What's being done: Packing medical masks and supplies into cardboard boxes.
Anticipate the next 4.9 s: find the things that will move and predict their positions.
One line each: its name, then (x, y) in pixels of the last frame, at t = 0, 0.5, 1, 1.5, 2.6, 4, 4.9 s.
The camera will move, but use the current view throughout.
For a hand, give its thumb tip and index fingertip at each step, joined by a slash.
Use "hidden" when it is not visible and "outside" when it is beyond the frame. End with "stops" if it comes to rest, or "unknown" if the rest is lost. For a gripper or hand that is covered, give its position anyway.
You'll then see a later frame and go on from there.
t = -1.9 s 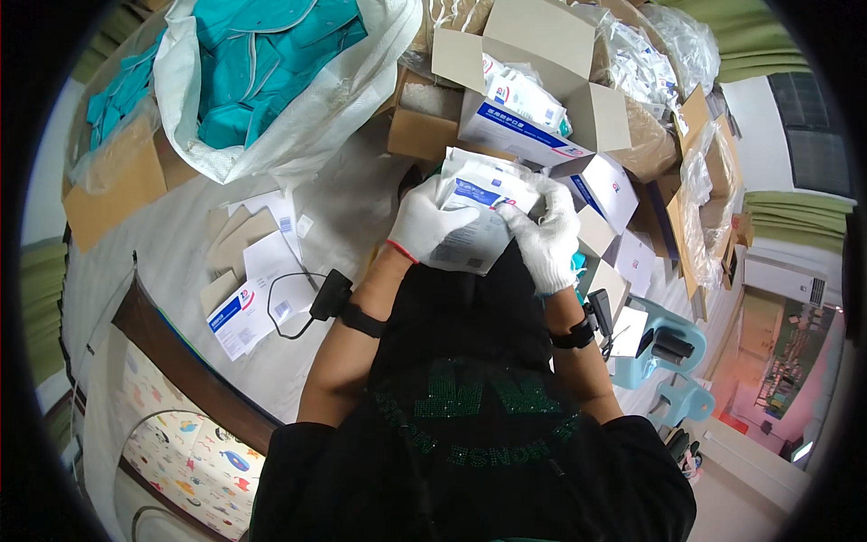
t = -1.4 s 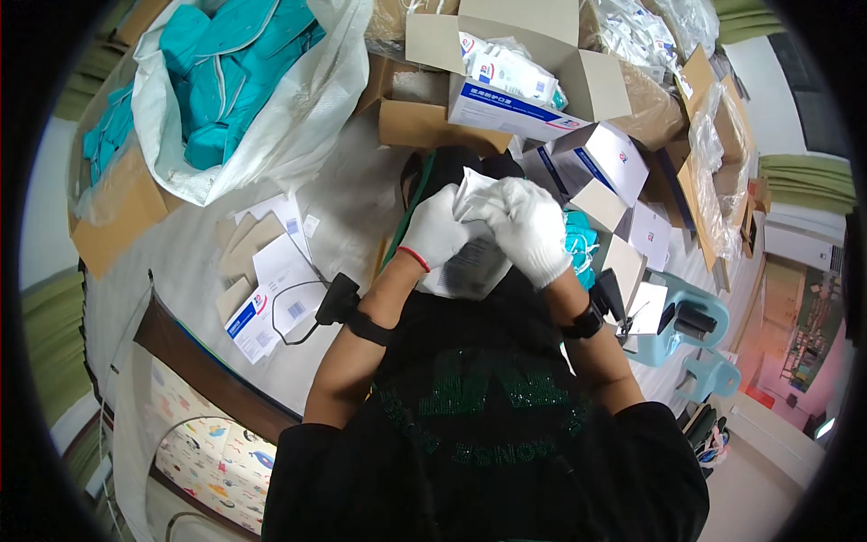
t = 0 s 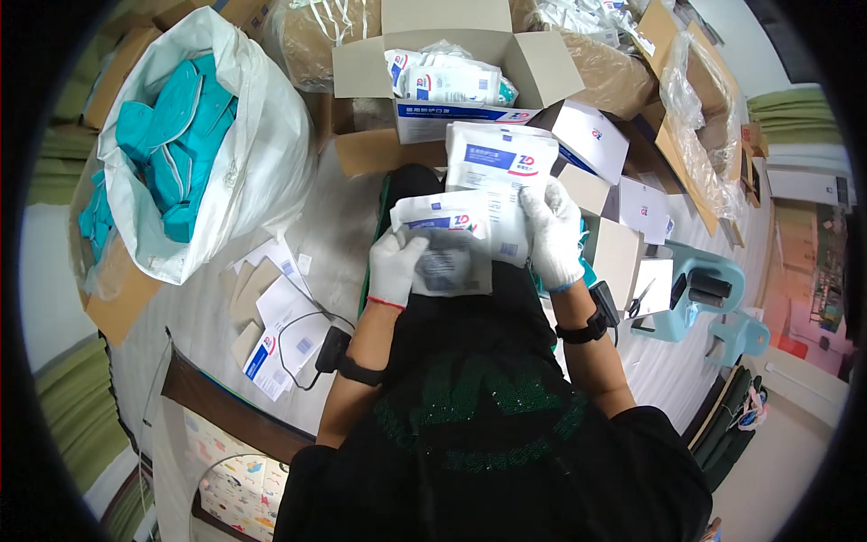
white mask packets: (499, 183) (501, 196) (512, 259) (508, 275) (464, 252) (495, 223) (566, 240)
single white mask packet: (444, 244) (442, 290) (442, 290) (442, 290) (442, 290) (461, 270) (504, 297)
torn wrapper pieces: hidden hidden hidden hidden hidden (572, 233) (633, 233)
left hand: (426, 234)/(429, 224) (440, 202)/(420, 176) (498, 246)/(479, 242) (484, 244)/(478, 244) (447, 198)/(436, 216) (464, 163)/(488, 169) (514, 201)/(516, 231)
right hand: (527, 191)/(523, 176) (529, 205)/(522, 181) (511, 232)/(513, 210) (489, 212)/(492, 221) (485, 184)/(480, 195) (542, 222)/(545, 191) (592, 252)/(598, 250)

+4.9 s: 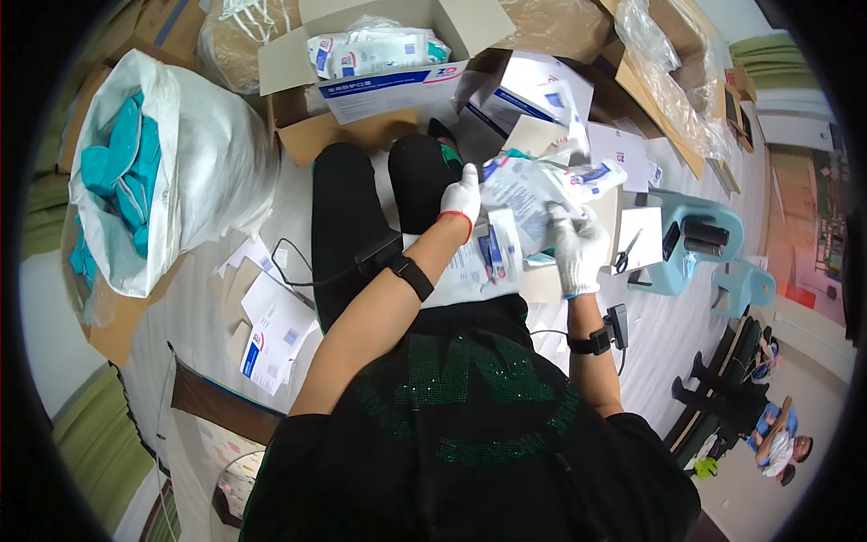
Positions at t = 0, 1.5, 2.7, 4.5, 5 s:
white mask packets: (526, 196) (556, 234) (574, 243) (688, 208) (649, 194)
single white mask packet: (470, 264) (427, 276) (428, 275) (520, 254) (569, 262)
left hand: (466, 163)/(476, 194) (435, 243)/(435, 233) (426, 237)/(419, 239) (573, 217)/(572, 158) (613, 174)/(609, 186)
right hand: (553, 206)/(562, 203) (598, 224)/(602, 226) (593, 246)/(597, 251) (687, 234)/(677, 245) (669, 230)/(660, 225)

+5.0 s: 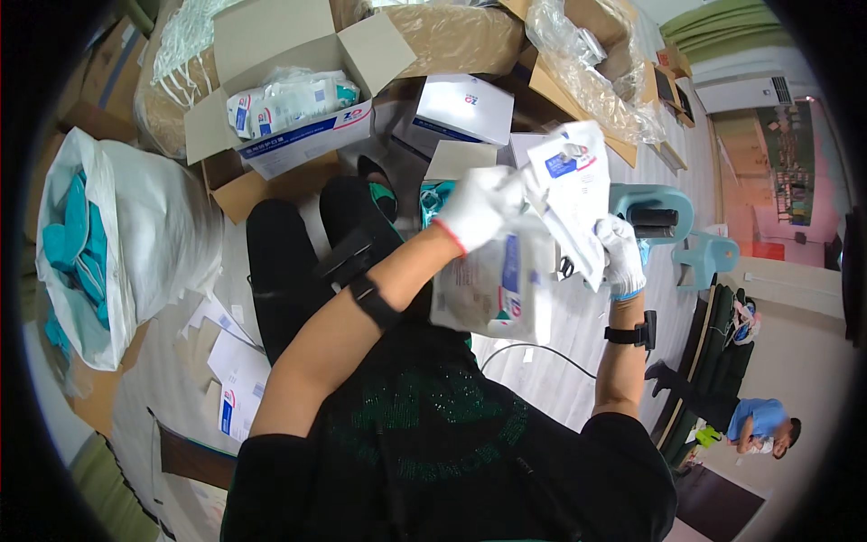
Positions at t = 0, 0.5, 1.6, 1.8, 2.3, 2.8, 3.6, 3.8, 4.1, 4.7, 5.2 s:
white mask packets: (573, 192) (632, 41) hidden hidden hidden hidden hidden hidden hidden hidden hidden
single white mask packet: (494, 282) (433, 258) (472, 223) (465, 229) (540, 248) (624, 43) hidden hidden hidden hidden hidden
teal folded mask: hidden (471, 223) hidden hidden (450, 207) (516, 230) (466, 214) (466, 214) hidden hidden hidden
torn wrapper pieces: (511, 201) (511, 201) (511, 201) (511, 201) (511, 201) (511, 201) (617, 41) hidden hidden hidden hidden
stack of mask packets: hidden hidden (297, 100) (297, 100) (297, 100) (297, 100) (297, 100) (297, 100) (297, 100) (298, 120) (282, 70)
left hand: (522, 184)/(522, 197) (433, 174)/(431, 184) (443, 187)/(457, 184) (439, 171)/(460, 173) (431, 191)/(432, 190) (485, 232)/(481, 233) (456, 278)/(451, 275) (470, 246)/(467, 247) (315, 107)/(312, 100) (270, 131)/(260, 118) (244, 75)/(259, 77)
right hand: (600, 225)/(591, 221) (667, 81)/(640, 76) (515, 231)/(514, 238) (508, 233)/(507, 236) (575, 235)/(574, 242) (603, 148)/(607, 140) (651, 100)/(639, 92) (545, 191)/(546, 195) (482, 241)/(479, 242) (467, 252)/(467, 249) (381, 154)/(389, 113)

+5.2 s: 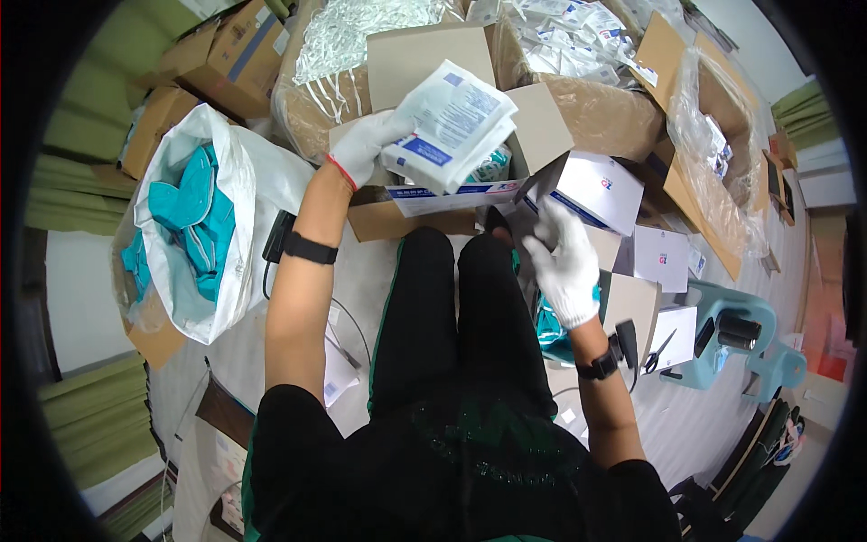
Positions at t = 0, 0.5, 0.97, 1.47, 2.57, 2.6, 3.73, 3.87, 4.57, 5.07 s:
stack of mask packets: (450, 126) (506, 218) (501, 277) (469, 325) (562, 327) (561, 322) (656, 300) (674, 281) hidden hidden
left hand: (412, 121)/(423, 123) (458, 174)/(459, 150) (502, 233)/(483, 230) (509, 283)/(516, 302) (539, 277)/(551, 293) (534, 275)/(547, 289) (534, 281)/(530, 298) (534, 289)/(533, 304) (512, 235)/(513, 239) (448, 160)/(429, 152)
right hand: (531, 239)/(547, 204) (551, 230)/(551, 216) (555, 252)/(550, 245) (526, 312)/(528, 293) (624, 336)/(637, 323) (612, 347)/(635, 324) (666, 332)/(661, 332) (684, 312)/(677, 317) (699, 183)/(692, 184) (637, 271)/(634, 269)

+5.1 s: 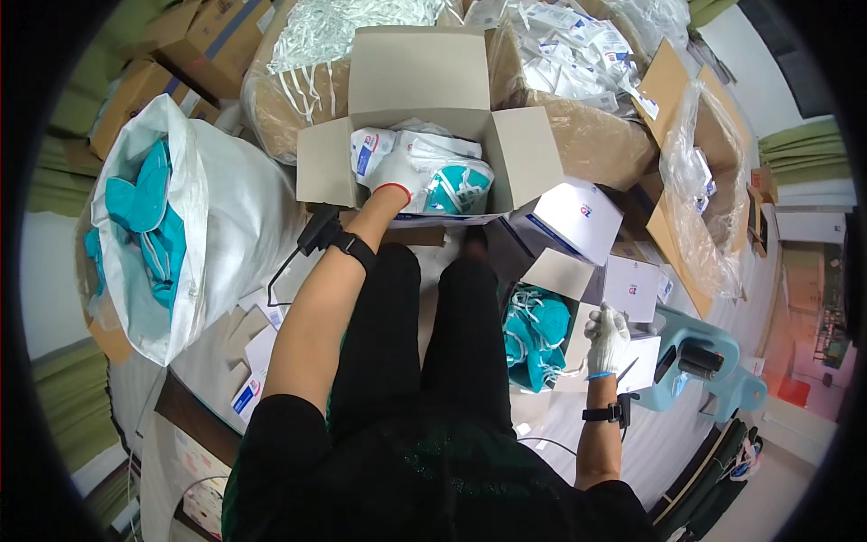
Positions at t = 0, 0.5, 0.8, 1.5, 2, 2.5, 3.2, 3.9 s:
bundle of mask packets: (447, 183) (476, 236) (477, 313) (429, 399) (430, 398) (463, 376) (521, 357) (562, 351)
left hand: (420, 173)/(400, 160) (488, 205)/(479, 191) (471, 288)/(449, 233) (450, 378)/(431, 357) (458, 365)/(443, 360) (460, 369)/(457, 367) (499, 291)/(498, 302) (517, 328)/(521, 319)
right hand: (606, 306)/(602, 302) (530, 268)/(576, 209) (535, 273)/(533, 262) (456, 348)/(454, 343) (459, 341)/(457, 347) (551, 274)/(536, 290) (553, 398)/(565, 380) (585, 371)/(587, 370)

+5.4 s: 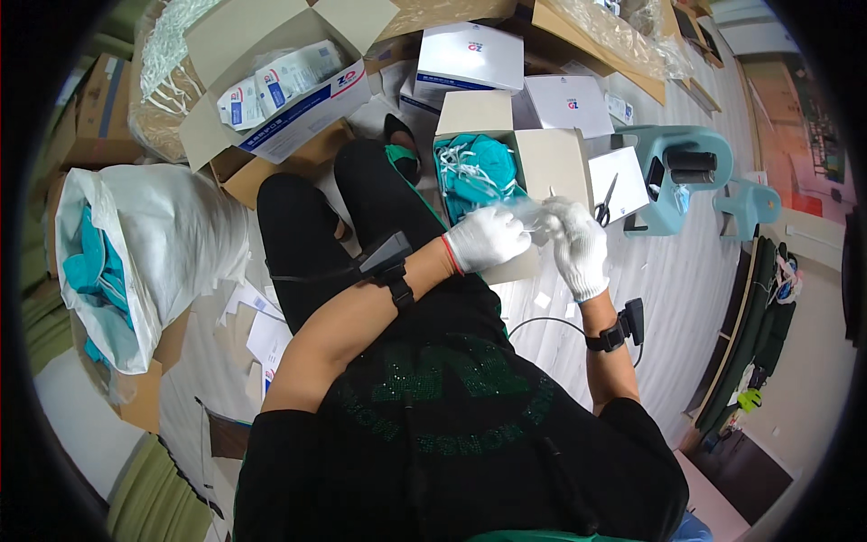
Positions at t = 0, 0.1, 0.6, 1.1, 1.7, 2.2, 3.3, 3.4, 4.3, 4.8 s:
bundle of mask packets: (522, 217) (529, 220) (586, 152) outside hidden hidden hidden hidden hidden hidden
stack of white and blue mask packets: (298, 76) (298, 76) (298, 76) (298, 76) (308, 90) (293, 100) (334, 84) (338, 103) (456, 258) (447, 209)
left hand: (513, 244)/(516, 239) (515, 244)/(517, 239) (480, 170)/(485, 146) (362, 168)/(360, 152) (288, 104)/(277, 106) (250, 103)/(241, 101) (223, 106)/(231, 80) (328, 109)/(295, 75) (413, 233)/(392, 254) (423, 167)/(424, 178)
right hand: (544, 219)/(548, 204) (537, 235)/(541, 211) (622, 170)/(623, 168) (660, 0)/outside (537, 122)/(536, 124) (525, 159)/(522, 156) (346, 67)/(344, 44) (342, 104)/(347, 65) (512, 112)/(514, 125) (496, 242)/(482, 211)

